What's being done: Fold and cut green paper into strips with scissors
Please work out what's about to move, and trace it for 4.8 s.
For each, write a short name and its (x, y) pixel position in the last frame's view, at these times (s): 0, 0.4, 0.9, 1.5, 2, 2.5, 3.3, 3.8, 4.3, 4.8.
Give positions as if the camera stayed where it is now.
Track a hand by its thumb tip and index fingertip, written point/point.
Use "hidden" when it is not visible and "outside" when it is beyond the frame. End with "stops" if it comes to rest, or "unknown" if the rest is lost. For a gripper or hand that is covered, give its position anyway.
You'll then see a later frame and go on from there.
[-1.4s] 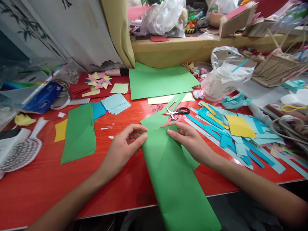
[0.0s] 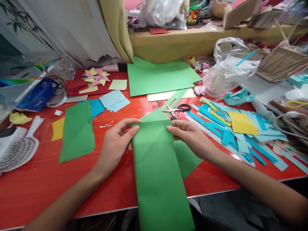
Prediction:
green paper sheet folded lengthwise: (160, 176) (161, 175) (160, 174) (174, 178) (175, 180) (174, 177) (175, 177) (174, 177) (173, 176) (166, 178)
left hand: (140, 127)/(140, 123) (139, 127)/(141, 120) (140, 127)/(143, 119) (151, 138)/(145, 146) (150, 141)/(139, 148) (152, 138)/(145, 140) (151, 138)/(147, 131) (151, 139)/(147, 132) (147, 135)/(141, 125) (141, 132)/(137, 124)
right hand: (166, 126)/(170, 133) (170, 122)/(164, 126) (169, 125)/(163, 128) (169, 129)/(168, 137) (168, 130)/(169, 138) (169, 127)/(172, 136) (169, 125)/(174, 134) (170, 126)/(174, 134) (172, 123)/(175, 131) (171, 123)/(173, 130)

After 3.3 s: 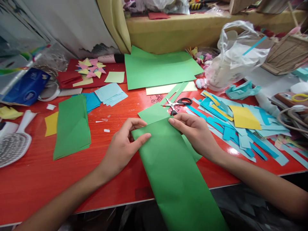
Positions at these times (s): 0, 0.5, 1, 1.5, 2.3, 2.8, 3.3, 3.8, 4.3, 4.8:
green paper sheet folded lengthwise: (174, 173) (173, 174) (172, 173) (165, 175) (167, 171) (165, 166) (157, 171) (156, 165) (159, 169) (151, 162)
left hand: (149, 133)/(145, 126) (150, 134)/(145, 127) (145, 130)/(138, 119) (139, 127)/(134, 118) (137, 123)/(134, 113) (134, 121)/(126, 110) (132, 120)/(123, 111) (127, 116)/(116, 110) (131, 118)/(119, 111) (125, 114)/(111, 105)
right hand: (169, 120)/(173, 129) (169, 120)/(173, 129) (172, 117)/(175, 125) (171, 117)/(173, 125) (171, 115)/(174, 123) (169, 113)/(169, 115) (130, 89)/(136, 98) (125, 110)/(128, 114) (120, 108)/(126, 109) (119, 104)/(121, 108)

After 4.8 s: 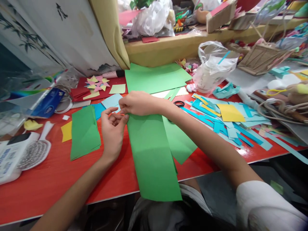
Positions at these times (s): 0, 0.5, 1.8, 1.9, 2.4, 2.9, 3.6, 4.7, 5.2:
green paper sheet folded lengthwise: (153, 154) (151, 142) (161, 112) (159, 111) (139, 98) (124, 92) (146, 116) stops
left hand: (129, 116)/(119, 110) (133, 118)/(123, 109) (152, 133)/(143, 135) (151, 131)/(143, 134) (137, 119)/(133, 120) (137, 119)/(134, 118) (124, 112)/(123, 110) (124, 113)/(123, 110) (124, 113)/(121, 108)
right hand: (124, 109)/(126, 112) (119, 98)/(123, 99) (139, 67)/(146, 70) (137, 61)/(144, 72) (149, 56)/(153, 58) (157, 108)/(157, 109) (168, 103)/(165, 104) stops

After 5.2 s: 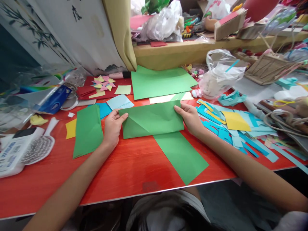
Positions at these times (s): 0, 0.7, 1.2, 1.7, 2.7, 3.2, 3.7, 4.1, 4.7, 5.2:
green paper sheet folded lengthwise: (152, 119) (159, 184) (159, 179) (160, 179) (160, 159) (162, 158) (161, 155) (163, 161) (163, 182) (148, 153)
left hand: (129, 114)/(127, 109) (158, 139)/(155, 141) (155, 139)/(158, 133) (155, 135)/(153, 139) (142, 123)/(141, 126) (142, 123)/(141, 126) (141, 122)/(140, 125) (144, 126)/(143, 128) (154, 135)/(152, 138) (129, 114)/(129, 118)
right hand: (174, 107)/(171, 108) (156, 146)/(167, 146) (157, 141)/(163, 144) (157, 139)/(160, 142) (162, 122)/(163, 124) (163, 119)/(165, 124) (164, 117)/(166, 123) (162, 121)/(165, 128) (152, 139)/(158, 146) (153, 136)/(156, 143)

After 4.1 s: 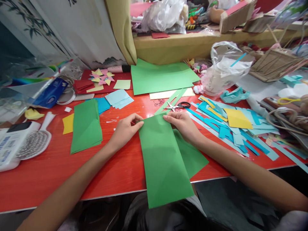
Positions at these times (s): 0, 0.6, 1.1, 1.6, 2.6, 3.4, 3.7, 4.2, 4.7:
green paper sheet folded lengthwise: (163, 158) (162, 179) (148, 149) (127, 131) (161, 143) (171, 152) (171, 155) (173, 158) (174, 160)
left hand: (144, 122)/(143, 124) (154, 131)/(152, 135) (129, 109)/(128, 113) (103, 96)/(105, 100) (140, 114)/(142, 116) (148, 124)/(142, 132) (148, 125)/(147, 121) (149, 126)/(149, 122) (150, 126)/(150, 125)
right hand: (163, 117)/(165, 125) (152, 135)/(158, 143) (153, 133)/(156, 140) (156, 130)/(158, 136) (164, 118)/(164, 117) (164, 113)/(155, 123) (160, 124)/(155, 120) (160, 123)/(154, 122) (156, 129)/(151, 125)

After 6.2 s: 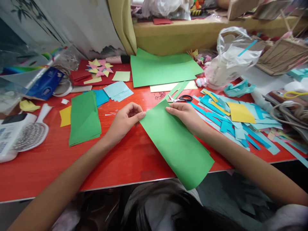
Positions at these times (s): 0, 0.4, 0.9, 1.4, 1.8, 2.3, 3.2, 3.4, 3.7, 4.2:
green paper sheet folded lengthwise: (175, 142) (176, 140) (176, 139) (177, 138) (173, 138) (170, 143) (161, 134) (163, 132) (157, 132) (156, 114)
left hand: (147, 113)/(142, 115) (146, 112)/(143, 117) (147, 114)/(141, 118) (147, 116)/(139, 112) (149, 115)/(143, 112) (150, 118)/(140, 125) (143, 109)/(135, 118) (146, 111)/(135, 119) (147, 113)/(139, 120) (152, 120)/(149, 120)
right hand: (165, 109)/(166, 115) (167, 108)/(167, 113) (166, 107)/(167, 113) (167, 107)/(171, 114) (169, 104)/(171, 110) (169, 96)/(168, 90) (130, 96)/(134, 100) (128, 93)/(135, 98) (130, 90)/(137, 95) (140, 69)/(149, 76)

